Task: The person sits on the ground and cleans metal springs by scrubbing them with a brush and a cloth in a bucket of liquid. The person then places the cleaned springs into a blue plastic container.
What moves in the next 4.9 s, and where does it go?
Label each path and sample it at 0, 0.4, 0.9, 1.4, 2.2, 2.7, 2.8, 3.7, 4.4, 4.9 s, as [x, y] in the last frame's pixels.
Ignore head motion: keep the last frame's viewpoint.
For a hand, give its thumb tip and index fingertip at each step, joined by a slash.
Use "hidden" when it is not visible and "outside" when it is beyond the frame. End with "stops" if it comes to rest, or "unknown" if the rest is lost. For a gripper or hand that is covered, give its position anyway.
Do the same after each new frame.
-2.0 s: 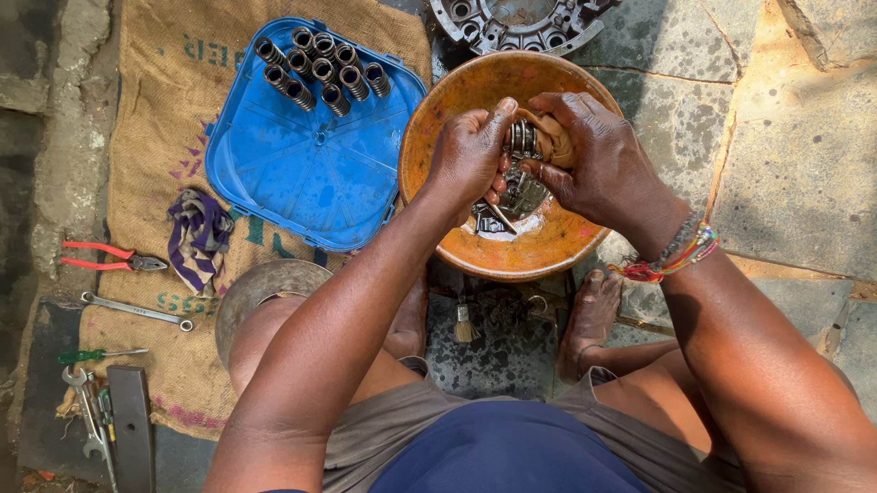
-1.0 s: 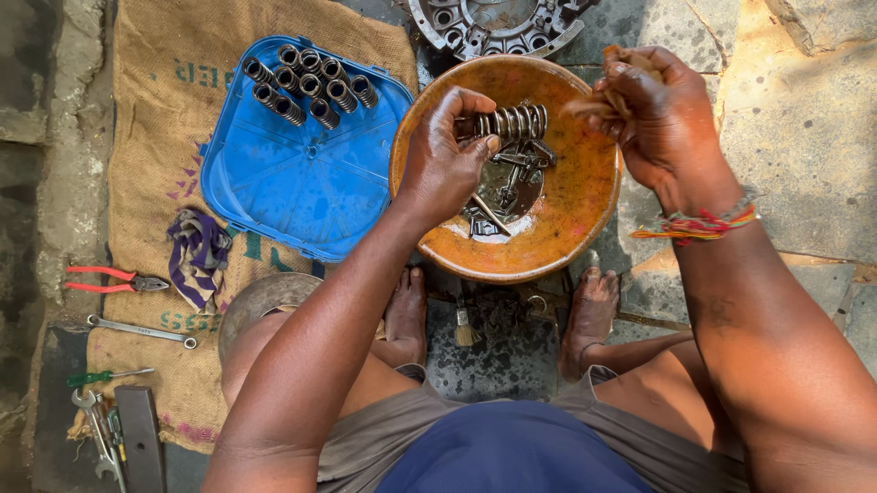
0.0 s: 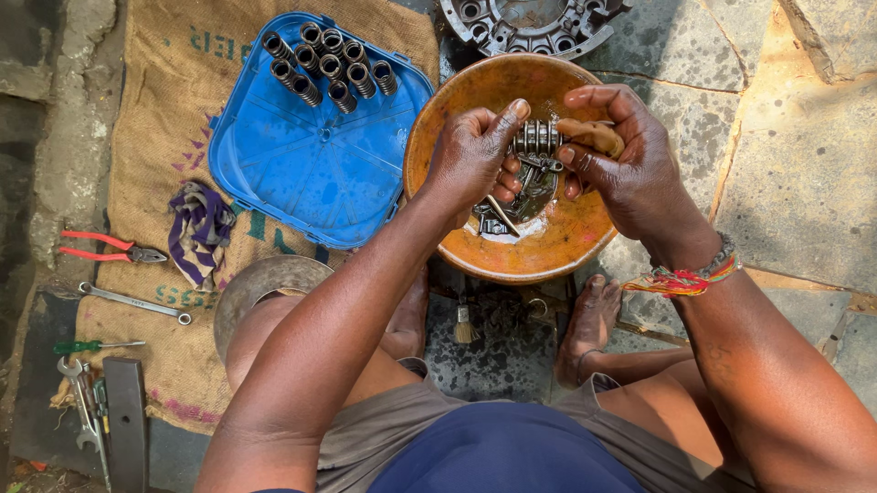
metal coil spring: [534, 137] [543, 137] [538, 144] [527, 140] [509, 133] [464, 88] [469, 86] [497, 104] [492, 103] [525, 99]
brown cloth rag: [591, 137] [597, 131] [586, 165] [614, 122] [587, 111] [552, 135] [547, 140] [603, 98] [594, 125] [562, 137]
left hand: [523, 106]/[515, 134] [537, 107]/[535, 95] [528, 102]/[530, 134] [554, 129]/[543, 124] [502, 81]/[486, 97] [440, 48]/[451, 66] [450, 53]/[467, 61] [487, 73]/[495, 70] [497, 86]/[485, 64] [514, 94]/[503, 67]
right hand: [563, 157]/[574, 103] [582, 147]/[572, 87] [584, 193]/[561, 102] [635, 106]/[593, 83] [646, 97]/[640, 97] [595, 146]/[590, 123] [591, 145]/[586, 131] [664, 79]/[668, 75] [638, 98]/[643, 80] [585, 139]/[593, 110]

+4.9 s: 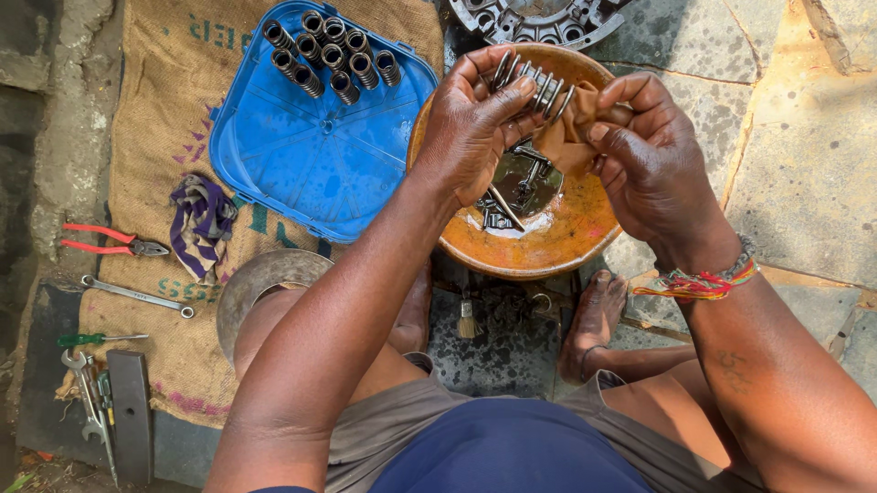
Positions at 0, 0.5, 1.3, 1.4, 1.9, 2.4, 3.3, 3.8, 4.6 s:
metal coil spring: [534, 88] [544, 100] [563, 114] [559, 121] [568, 110] [554, 128] [557, 142] [564, 129] [555, 135]
brown cloth rag: [573, 129] [569, 158] [530, 197] [551, 193] [541, 195] [555, 196] [547, 195] [543, 195] [557, 186]
left hand: [524, 82]/[512, 53] [536, 93]/[528, 73] [543, 107]/[552, 78] [542, 103]/[547, 104] [542, 116]/[546, 82] [545, 101]/[539, 105] [545, 99]/[548, 134] [552, 97]/[557, 103] [540, 82]/[533, 126]
right hand: [597, 131]/[607, 100] [554, 195]/[528, 193] [554, 177]/[551, 191] [556, 181]/[551, 199] [574, 173]/[560, 186] [557, 180]/[543, 195] [565, 191]/[557, 199] [576, 180]/[566, 190] [568, 163]/[551, 145]

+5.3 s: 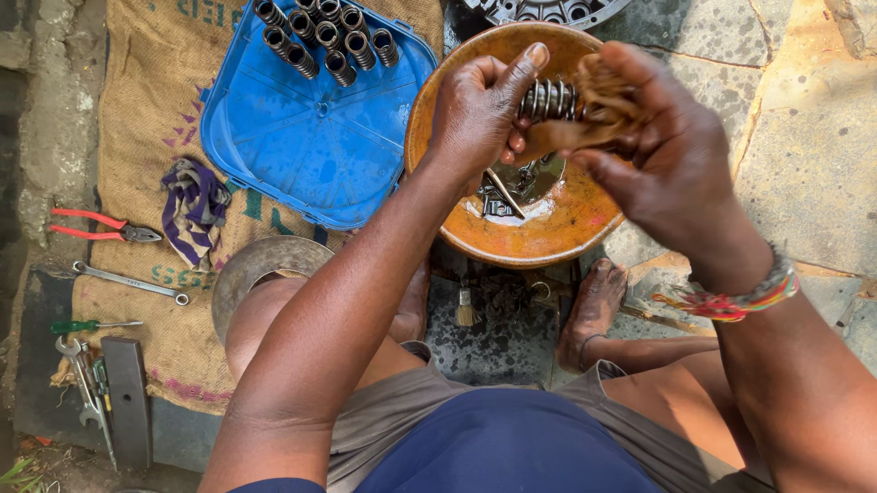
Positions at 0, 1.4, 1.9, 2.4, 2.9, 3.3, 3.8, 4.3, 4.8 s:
metal coil spring: [551, 100] [522, 72] [569, 128] [588, 147] [575, 112] [577, 121] [574, 115] [593, 106] [590, 93]
brown cloth rag: [595, 110] [554, 72] [598, 133] hidden hidden hidden hidden hidden hidden
left hand: [542, 52]/[525, 94] [510, 51]/[512, 57] [583, 105]/[576, 108] [588, 180]/[589, 128] [594, 122]/[579, 95] [585, 92]/[569, 110] [575, 87]/[563, 91] [594, 87]/[569, 84] [598, 79]/[569, 95]
right hand: [576, 158]/[609, 64] [566, 184]/[531, 150] [569, 146]/[591, 102] [548, 175]/[586, 109] [598, 109]/[604, 94] [594, 115]/[603, 87] [591, 107]/[606, 83] [594, 106]/[618, 81] [601, 100]/[622, 70]

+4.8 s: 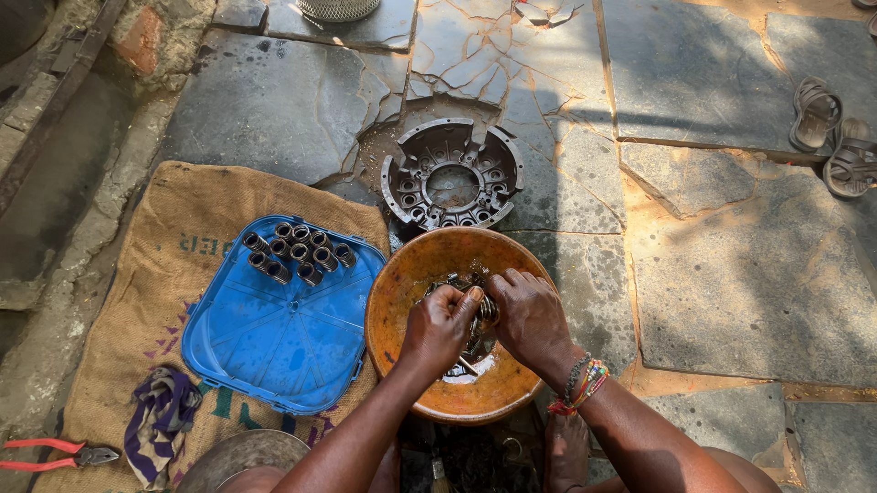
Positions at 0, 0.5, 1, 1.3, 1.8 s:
metal coil spring: [482, 305] [478, 308] [478, 309] [480, 307] [458, 293]
brown cloth rag: hidden hidden [484, 326] [496, 319] [484, 308]
left hand: [483, 297]/[471, 309] [482, 305]/[469, 307] [480, 300]/[460, 311] [490, 313]/[474, 304] [463, 298]/[462, 275]
right hand: [490, 308]/[496, 290] [477, 316]/[489, 298] [472, 323]/[482, 297] [480, 309]/[491, 290] [483, 301]/[471, 283]

